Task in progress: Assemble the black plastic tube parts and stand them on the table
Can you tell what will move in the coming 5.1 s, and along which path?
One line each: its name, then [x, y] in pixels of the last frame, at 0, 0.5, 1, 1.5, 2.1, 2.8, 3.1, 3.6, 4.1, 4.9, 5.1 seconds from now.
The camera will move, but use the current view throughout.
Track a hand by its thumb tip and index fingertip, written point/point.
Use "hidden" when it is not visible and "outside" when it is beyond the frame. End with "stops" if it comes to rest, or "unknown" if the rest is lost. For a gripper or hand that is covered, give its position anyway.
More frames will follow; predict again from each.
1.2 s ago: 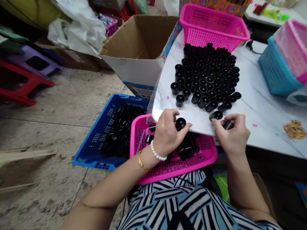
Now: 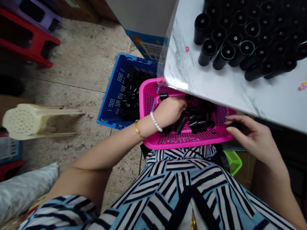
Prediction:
black plastic tube: hidden [222, 119] [217, 114] [219, 116] [202, 124] [198, 135] [282, 93] hidden hidden hidden hidden
black plastic tube part: hidden hidden hidden [200, 123] [186, 122] hidden hidden hidden hidden hidden hidden
black plastic tube: hidden hidden hidden hidden hidden hidden hidden [184, 118] [186, 122] [190, 130] [186, 133]
left hand: [185, 109]/[188, 110] [196, 120]/[195, 115] [205, 120]/[202, 113] [202, 127]/[206, 114] [188, 123]/[188, 116] [195, 136]/[195, 137] [178, 106]/[173, 102] [181, 115]/[181, 112] [183, 108]/[183, 110] [192, 134]/[195, 126] [188, 138]/[188, 132]
right hand: [227, 128]/[227, 118] [219, 121]/[219, 110] [213, 116]/[213, 108] [220, 118]/[221, 108] [203, 130]/[205, 119] [202, 137]/[199, 121] [271, 95]/outside [207, 132]/[208, 116] [202, 122]/[202, 112] [191, 139]/[190, 121] [188, 147]/[184, 126]

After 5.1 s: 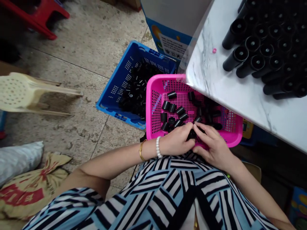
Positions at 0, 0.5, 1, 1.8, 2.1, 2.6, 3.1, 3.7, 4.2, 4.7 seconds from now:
black plastic tube: [192, 134] hidden hidden [197, 130] [202, 138] [242, 89] [256, 80] stops
black plastic tube: hidden hidden hidden [225, 130] [224, 144] outside hidden hidden hidden hidden
black plastic tube: hidden hidden hidden hidden hidden hidden hidden [214, 124] [218, 128] [208, 130]
left hand: [194, 139]/[196, 133] [181, 97]/[176, 108] [188, 133]/[182, 131] [203, 139]/[205, 127] [218, 146]/[213, 135] [245, 97]/[253, 78] [238, 121]/[229, 117] [212, 128]/[217, 121] [218, 132]/[222, 121] [212, 139]/[215, 129]
right hand: [194, 148]/[194, 127] [202, 121]/[198, 114] [195, 128]/[191, 125] [224, 133]/[221, 122] [215, 146]/[213, 132] [302, 103]/outside unknown

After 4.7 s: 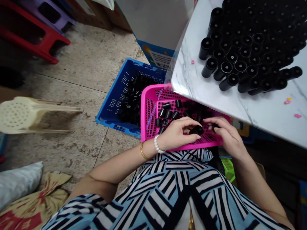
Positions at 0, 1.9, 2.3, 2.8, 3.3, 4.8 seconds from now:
black plastic tube: hidden hidden hidden hidden [190, 120] [179, 116]
black plastic tube part: hidden hidden hidden hidden [207, 128] [190, 129]
left hand: [200, 138]/[203, 128] [174, 129]/[171, 121] [189, 130]/[186, 127] [197, 118]/[198, 115] [192, 124]/[193, 115] [183, 120]/[180, 114]

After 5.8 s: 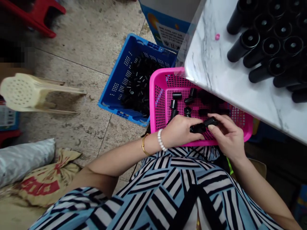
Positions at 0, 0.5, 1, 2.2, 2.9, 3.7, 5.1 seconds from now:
black plastic tube: [197, 128] [193, 133] [190, 138] [150, 117] [167, 120] hidden hidden
black plastic tube part: [210, 122] [206, 129] hidden hidden hidden hidden hidden
left hand: [203, 135]/[206, 126] [199, 140]/[199, 132] [196, 143]/[197, 136] [156, 112]/[160, 110] [177, 118]/[180, 118] [188, 132]/[188, 128] [161, 105]/[164, 104]
right hand: [209, 126]/[209, 116] [206, 132]/[207, 123] [197, 144]/[194, 131] [197, 131]/[191, 123] [204, 122]/[203, 114] [210, 107]/[214, 89] [200, 121]/[193, 109]

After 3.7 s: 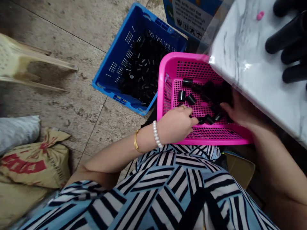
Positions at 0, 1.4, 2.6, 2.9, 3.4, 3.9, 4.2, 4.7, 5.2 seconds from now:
black plastic tube: hidden hidden [245, 156] [270, 202] outside [257, 220] [300, 179] [277, 143] [302, 5]
black plastic tube: hidden [209, 115] [271, 172] outside outside outside outside [292, 148] outside
left hand: [193, 128]/[194, 123] [169, 94]/[172, 94] [246, 158]/[260, 147] [275, 210]/[282, 184] outside [263, 218]/[275, 207] [288, 191]/outside [284, 152]/[300, 137] [300, 21]/outside
right hand: [219, 104]/[227, 85] [210, 118]/[203, 104] [270, 192]/outside unknown

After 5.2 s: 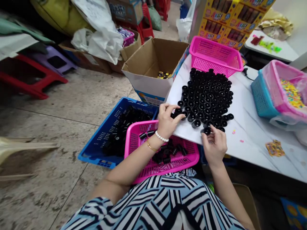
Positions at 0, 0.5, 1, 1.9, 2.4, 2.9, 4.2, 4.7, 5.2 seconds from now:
black plastic tube: [178, 113] [171, 119] [163, 120] [164, 107] [173, 105] [175, 108] stops
black plastic tube: hidden hidden hidden hidden hidden hidden [167, 140] [170, 160] [171, 169]
black plastic tube part: hidden hidden hidden hidden hidden hidden [183, 148] [179, 157] [174, 167]
left hand: [182, 114]/[179, 107] [171, 122]/[171, 118] [164, 123]/[169, 111] [167, 111]/[166, 102] [173, 110]/[172, 101] [164, 133]/[164, 131] [168, 146]/[169, 144] [171, 165]/[173, 160] [170, 174]/[171, 169]
right hand: [206, 134]/[211, 126] [201, 134]/[208, 127] [200, 138]/[201, 131] [172, 134]/[177, 125] [224, 142]/[227, 142] [218, 155]/[217, 145] [183, 147]/[181, 144] [181, 158]/[181, 151] [175, 172]/[170, 162]

